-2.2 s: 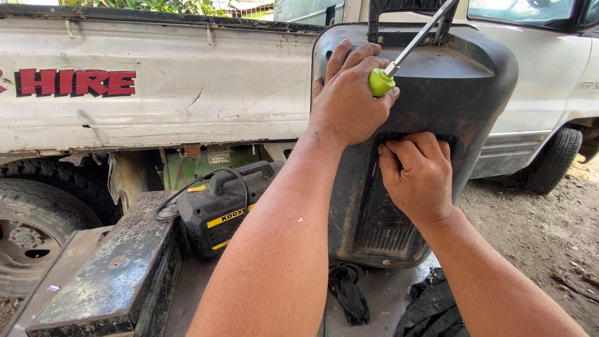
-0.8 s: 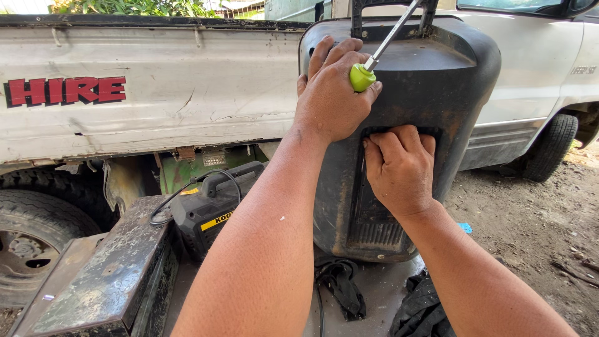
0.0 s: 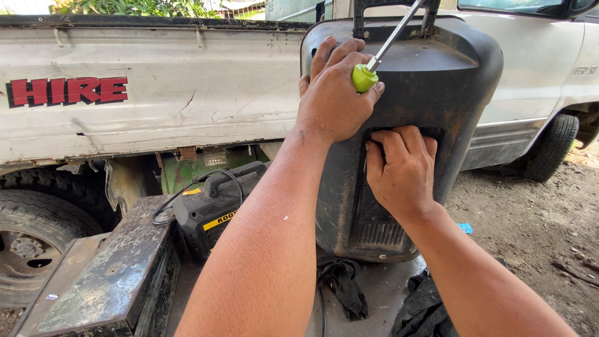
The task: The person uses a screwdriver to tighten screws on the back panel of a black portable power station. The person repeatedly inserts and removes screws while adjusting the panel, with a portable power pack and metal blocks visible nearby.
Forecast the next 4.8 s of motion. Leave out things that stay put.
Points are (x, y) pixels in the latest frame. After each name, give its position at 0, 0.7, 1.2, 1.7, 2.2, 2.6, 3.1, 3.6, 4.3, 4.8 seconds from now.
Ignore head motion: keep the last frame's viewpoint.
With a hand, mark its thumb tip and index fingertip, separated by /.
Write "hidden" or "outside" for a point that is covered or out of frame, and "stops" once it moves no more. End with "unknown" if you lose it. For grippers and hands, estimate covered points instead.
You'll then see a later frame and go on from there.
green and black screwdriver: (368, 73) (349, 197) (388, 211) (365, 214) (363, 202) (366, 201) (368, 200) (365, 200) stops
left hand: (376, 86)/(366, 61) (376, 209)/(367, 210) (389, 260)/(373, 207) (366, 248)/(352, 218) (366, 238)/(351, 212) (369, 233)/(355, 208) (373, 233)/(359, 209) (368, 233)/(356, 209) (367, 236)/(353, 208) (368, 234)/(353, 204)
right hand: (371, 144)/(374, 139) (367, 172)/(351, 161) (378, 153)/(364, 174) (380, 163)/(381, 139) (379, 166)/(381, 145) (380, 175)/(387, 144) (380, 177)/(387, 147) (380, 178)/(386, 150) (377, 180)/(385, 152) (377, 179)/(384, 156)

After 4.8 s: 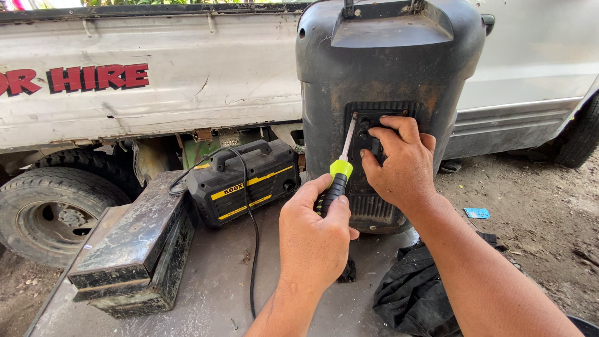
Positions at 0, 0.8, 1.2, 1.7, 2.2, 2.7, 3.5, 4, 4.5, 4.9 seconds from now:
green and black screwdriver: (341, 168) (343, 168) (341, 162) (350, 156) (354, 158) (349, 151) (363, 148) (362, 147) (355, 148) (352, 149)
left hand: (341, 197)/(334, 174) (343, 195)/(337, 176) (339, 180)/(343, 170) (336, 173)/(353, 163) (393, 219)/(341, 164) (350, 222)/(339, 165) (376, 207)/(345, 158) (373, 205)/(359, 159) (373, 194)/(344, 153) (362, 201)/(353, 152)
right hand: (367, 155)/(374, 133) (369, 156)/(374, 135) (368, 159)/(374, 134) (354, 228)/(343, 170) (350, 213)/(353, 177) (349, 209)/(344, 161) (353, 186)/(365, 145) (351, 189)/(370, 155) (348, 189)/(360, 152) (355, 190)/(359, 144)

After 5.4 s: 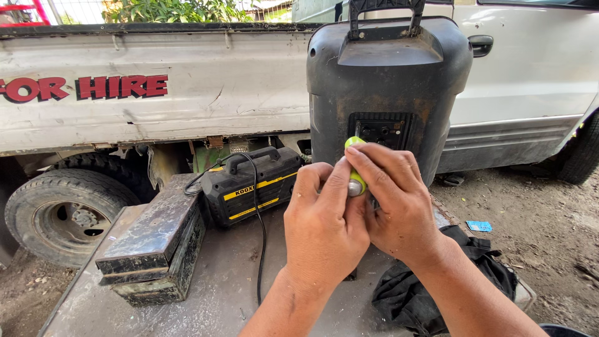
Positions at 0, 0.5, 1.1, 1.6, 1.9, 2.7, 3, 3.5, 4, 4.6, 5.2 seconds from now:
green and black screwdriver: (355, 146) (354, 148) (358, 149) (354, 149) (355, 152) (356, 150) (352, 150) (350, 151) (349, 155) (361, 147) (367, 144)
left hand: (358, 191)/(350, 156) (355, 198)/(349, 160) (360, 203)/(344, 161) (359, 195)/(340, 158) (361, 202)/(347, 161) (364, 200)/(338, 156) (361, 194)/(334, 163) (361, 190)/(331, 163) (361, 187)/(333, 177) (386, 166)/(358, 147) (393, 171)/(368, 151)
right hand: (353, 185)/(356, 153) (356, 188)/(357, 154) (354, 188)/(354, 153) (349, 187)/(354, 154) (351, 184)/(361, 155) (350, 182)/(355, 150) (346, 184)/(352, 151) (344, 187)/(346, 155) (341, 187)/(347, 159) (389, 129)/(394, 59) (387, 120)/(402, 56)

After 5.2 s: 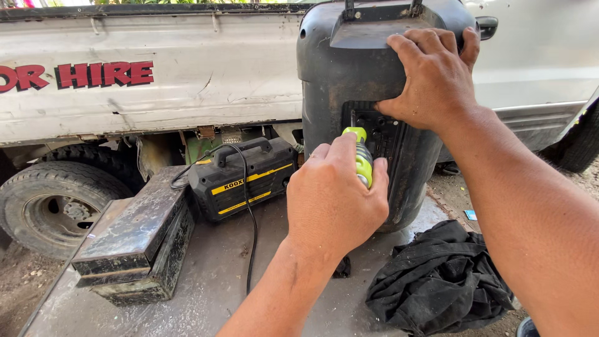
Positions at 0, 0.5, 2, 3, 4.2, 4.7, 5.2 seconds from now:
green and black screwdriver: (354, 137) (343, 138) (347, 142) (274, 134) (232, 224) (238, 225) (233, 227)
left hand: (381, 165)/(355, 143) (357, 144)/(333, 145) (361, 175)/(343, 151) (275, 175)/(258, 144) (240, 235)/(230, 233) stops
right hand: (380, 109)/(395, 39) (380, 109)/(395, 39) (379, 111)/(391, 42) (380, 112)/(395, 35) (258, 251)/(260, 245) (271, 230)/(272, 228) (266, 230)/(264, 228)

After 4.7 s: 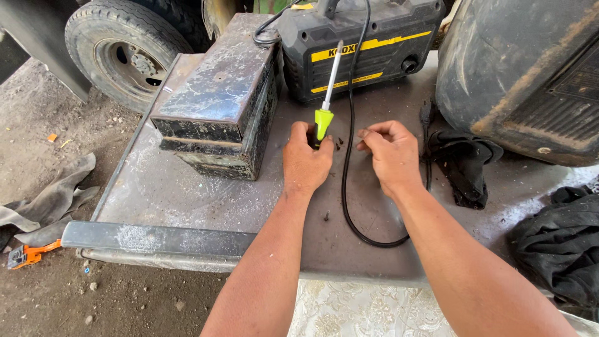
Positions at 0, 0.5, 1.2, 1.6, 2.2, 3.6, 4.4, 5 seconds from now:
green and black screwdriver: (323, 119) (317, 120) (319, 123) (320, 124) (311, 123) outside outside (596, 13)
small dark screw: (360, 140) (352, 136) (336, 137) (337, 138) hidden hidden outside hidden
left hand: (329, 135)/(314, 130) (327, 132)/(314, 128) (334, 141)/(327, 139) (334, 141)/(326, 138) (326, 140)/(316, 140) outside outside outside
right hand: (364, 133)/(365, 131) (359, 133)/(356, 129) (341, 135)/(336, 135) (342, 136)/(337, 131) (412, 92)/(410, 86) outside outside outside

